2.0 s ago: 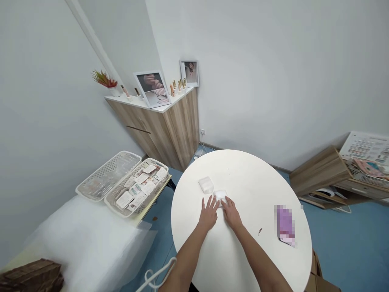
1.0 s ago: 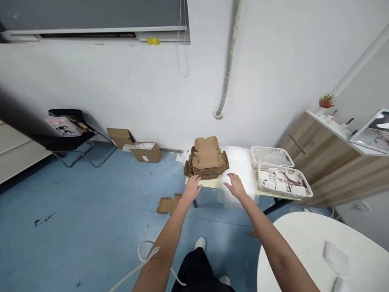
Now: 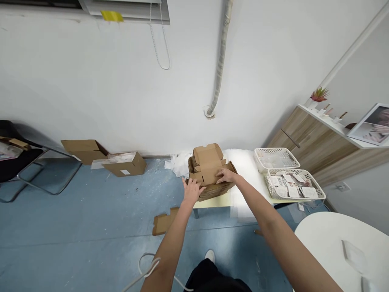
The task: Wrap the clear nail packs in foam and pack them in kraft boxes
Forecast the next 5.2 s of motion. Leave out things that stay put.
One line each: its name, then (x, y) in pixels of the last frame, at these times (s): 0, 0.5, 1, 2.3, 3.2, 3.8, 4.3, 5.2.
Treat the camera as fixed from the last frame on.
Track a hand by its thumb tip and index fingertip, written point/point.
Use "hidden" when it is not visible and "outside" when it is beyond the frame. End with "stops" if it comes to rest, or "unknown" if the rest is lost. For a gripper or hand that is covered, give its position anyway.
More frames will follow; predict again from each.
kraft cardboard mailer box: (208, 164) (212, 160) (324, 203) outside outside outside stops
left hand: (206, 185)/(203, 186) (206, 177)/(208, 177) (295, 202)/(297, 199) outside outside outside outside outside
right hand: (217, 184)/(216, 177) (225, 172)/(222, 173) (325, 207)/(315, 203) outside outside outside outside outside

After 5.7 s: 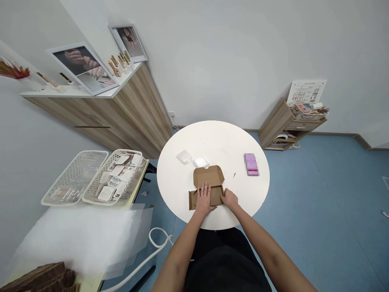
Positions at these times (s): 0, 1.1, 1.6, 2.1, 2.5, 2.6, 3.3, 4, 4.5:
kraft cardboard mailer box: (208, 189) (219, 185) (219, 184) (219, 184) (221, 184) (221, 184) (220, 180) (218, 169) (219, 169)
left hand: (216, 205)/(210, 184) (207, 192)/(207, 185) (207, 187)/(209, 184) (196, 186)/(197, 185) (210, 189)/(208, 187) (210, 189)/(207, 187) (207, 185)/(207, 184) (200, 164)/(198, 158) (199, 163)/(196, 159)
right hand: (222, 195)/(224, 194) (220, 204)/(224, 181) unknown

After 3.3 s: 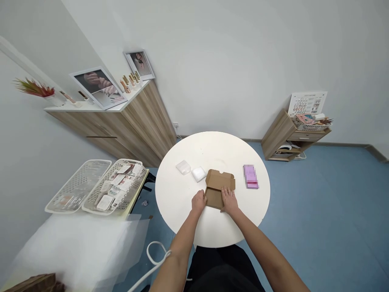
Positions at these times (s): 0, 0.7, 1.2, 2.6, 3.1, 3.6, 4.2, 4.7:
kraft cardboard mailer box: (218, 191) (217, 180) (218, 180) (211, 179) (206, 185) (200, 186) (206, 185) (206, 184)
foam-wrapped nail pack: (198, 174) (199, 175) (199, 176) (201, 195) stops
foam-wrapped nail pack: (183, 167) (183, 167) (183, 167) (183, 167) (180, 168) (178, 168) (207, 191) (209, 192)
left hand: (204, 197)/(205, 196) (199, 175)/(197, 168) (198, 173)/(194, 169) (202, 198)/(204, 189) (197, 208)/(199, 200) (191, 203)/(195, 196) (199, 203)/(202, 196) (208, 197)/(207, 188)
right hand: (222, 212)/(222, 188) (222, 200)/(220, 178) (222, 200)/(220, 177) (195, 174)/(194, 166) (181, 172)/(182, 162) (181, 167)/(181, 163) (212, 188)/(210, 182) (215, 194)/(213, 192)

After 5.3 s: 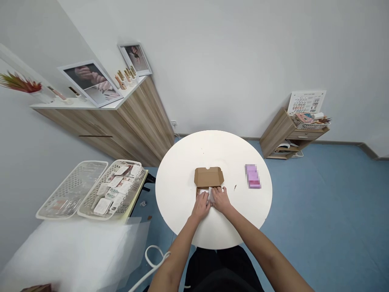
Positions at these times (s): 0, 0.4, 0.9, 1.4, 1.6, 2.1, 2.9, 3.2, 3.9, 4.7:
kraft cardboard mailer box: (208, 186) (208, 186) (208, 186) (209, 186) (208, 183) (209, 197) (209, 203) (209, 201) (211, 196) (209, 196)
left hand: (208, 201)/(211, 195) (207, 201)/(209, 190) (206, 202)/(207, 190) (196, 178)/(193, 174) (197, 175)/(195, 171) (195, 200)/(199, 189) (197, 216)/(198, 202) (198, 213)/(198, 198) (199, 190)/(202, 192) (197, 202)/(199, 189)
right hand: (212, 201)/(211, 191) (214, 200)/(212, 191) (208, 203)/(209, 192) (221, 172)/(220, 173) (220, 171)/(219, 169) (226, 198)/(218, 187) (225, 215)/(219, 201) (225, 212)/(220, 198) (221, 190)/(219, 191) (220, 202)/(219, 186)

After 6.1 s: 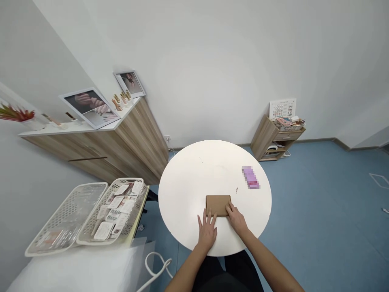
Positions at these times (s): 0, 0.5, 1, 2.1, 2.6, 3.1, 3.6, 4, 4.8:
kraft cardboard mailer box: (218, 205) (225, 170) (229, 157) stops
clear hinged plastic case: hidden hidden hidden hidden hidden (94, 218) (58, 240) (58, 280) (163, 221)
left hand: (212, 227)/(217, 212) (224, 184)/(225, 172) (227, 167)/(228, 159) outside (73, 279)/(71, 266) (87, 242)/(84, 232) (35, 252)/(64, 237) (48, 283)/(64, 263) (157, 223)/(160, 210)
right hand: (230, 215)/(225, 208) (237, 174)/(231, 169) (238, 160)/(234, 156) (125, 250)/(127, 252) (99, 223)/(100, 221) (95, 213)/(98, 208) (53, 236)/(65, 231) (61, 279)/(64, 269) (170, 216)/(164, 213)

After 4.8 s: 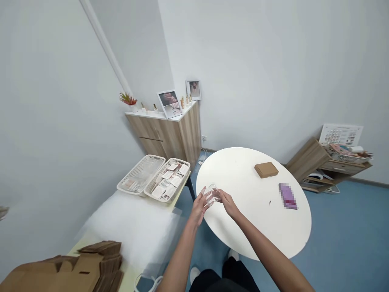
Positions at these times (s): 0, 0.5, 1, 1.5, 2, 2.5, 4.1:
clear hinged plastic case: (210, 195) (230, 193) (234, 196) stops
press-on nail card: hidden hidden hidden hidden hidden (179, 172) (238, 195)
left hand: (207, 193)/(206, 187) (222, 193)/(224, 192) (224, 198)/(221, 193) (174, 194)/(174, 188) (172, 197)/(168, 190) (172, 197)/(167, 191) (222, 193)/(222, 189)
right hand: (219, 191)/(212, 189) (242, 188)/(241, 191) (245, 195)/(245, 195) (199, 179)/(199, 177) (172, 184)/(176, 176) (176, 176)/(180, 168) (242, 199)/(241, 191)

